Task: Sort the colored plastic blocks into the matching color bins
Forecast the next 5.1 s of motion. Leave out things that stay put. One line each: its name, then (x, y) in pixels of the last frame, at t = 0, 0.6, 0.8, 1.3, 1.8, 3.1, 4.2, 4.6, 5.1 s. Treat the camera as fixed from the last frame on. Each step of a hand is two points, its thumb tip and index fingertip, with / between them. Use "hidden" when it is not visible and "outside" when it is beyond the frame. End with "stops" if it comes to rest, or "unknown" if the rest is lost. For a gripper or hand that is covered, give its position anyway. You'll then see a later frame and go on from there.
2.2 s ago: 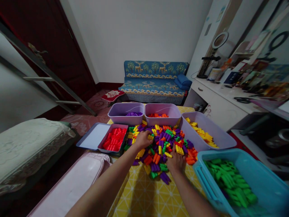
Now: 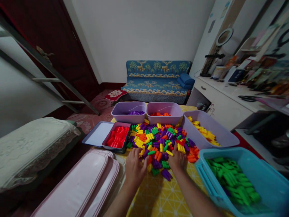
pile of mixed colored blocks: (160, 145) (161, 141) (162, 141) (160, 142) (160, 140) (160, 142) (159, 141) (159, 136) (158, 142)
left hand: (147, 157)/(143, 150) (161, 166)/(160, 146) (158, 142)/(158, 128) (148, 167)/(140, 151) (154, 158)/(153, 141) (149, 150)/(146, 143) (150, 149)/(147, 136) stops
right hand: (170, 152)/(176, 143) (171, 151)/(177, 143) (172, 153)/(177, 142) (171, 152)/(177, 143) (171, 151)/(177, 143) (171, 151)/(177, 143) (161, 137)/(159, 134) (151, 145)/(149, 139) (159, 145)/(158, 141)

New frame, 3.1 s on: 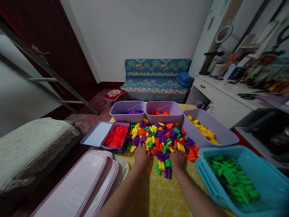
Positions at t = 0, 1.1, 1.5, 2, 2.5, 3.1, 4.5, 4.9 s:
pile of mixed colored blocks: (160, 141) (158, 140) (159, 135) (158, 141) stops
green ridged block: hidden hidden hidden (157, 142) (157, 143) (164, 142) hidden hidden
left hand: (148, 149)/(146, 142) (149, 148)/(147, 135) (150, 147)/(145, 135) (150, 148)/(147, 135) (151, 147)/(151, 136) (148, 146)/(150, 142) stops
right hand: (171, 150)/(177, 142) (161, 136)/(158, 133) (151, 144)/(148, 138) (159, 145)/(157, 140) (157, 144)/(157, 141) (165, 143)/(167, 142) (183, 120)/(182, 121) (195, 123)/(196, 125)

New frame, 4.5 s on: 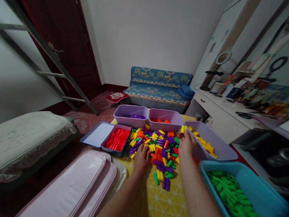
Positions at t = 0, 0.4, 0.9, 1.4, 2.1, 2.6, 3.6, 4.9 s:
left hand: (148, 151)/(149, 147) (148, 152)/(149, 147) (149, 152)/(149, 147) (150, 153)/(146, 143) (151, 154)/(145, 142) (150, 154)/(145, 142) (151, 153)/(145, 142) (150, 155)/(148, 143)
right hand: (185, 130)/(184, 131) (196, 134)/(197, 137) (169, 135)/(172, 132) (152, 143)/(152, 138) (167, 146)/(169, 140) (163, 152)/(161, 151) (170, 146)/(170, 143) (166, 153)/(163, 150)

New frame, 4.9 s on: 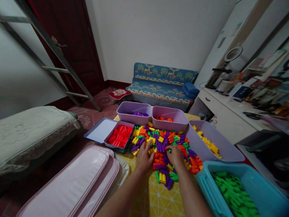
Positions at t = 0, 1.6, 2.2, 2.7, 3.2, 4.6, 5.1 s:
right hand: (169, 151)/(166, 149) (137, 138)/(138, 130) (159, 137)/(163, 133) (169, 142)/(169, 139) (183, 153)/(190, 150) (179, 142)/(183, 143) (158, 144)/(159, 135)

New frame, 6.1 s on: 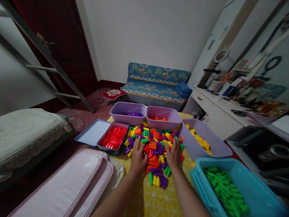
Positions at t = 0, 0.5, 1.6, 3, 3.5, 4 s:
left hand: (144, 153)/(147, 144) (144, 153)/(147, 144) (143, 146)/(148, 141) (216, 161)/(211, 161) (144, 134)/(145, 128) (142, 140)/(143, 136)
right hand: (168, 144)/(175, 138) (173, 149)/(175, 143) (169, 152)/(171, 145) unknown

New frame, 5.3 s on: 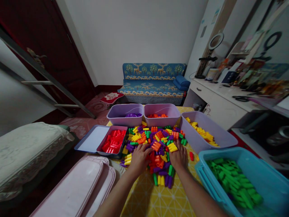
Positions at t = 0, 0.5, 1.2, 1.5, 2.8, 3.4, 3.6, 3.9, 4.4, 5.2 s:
left hand: (147, 160)/(154, 150) (148, 150)/(150, 151) (153, 158)/(155, 150) (149, 157)/(154, 149) (119, 136)/(119, 131) (146, 154)/(151, 143) (149, 154)/(154, 145) (146, 145)/(147, 141) (144, 140)/(143, 146) (129, 119)/(130, 116)

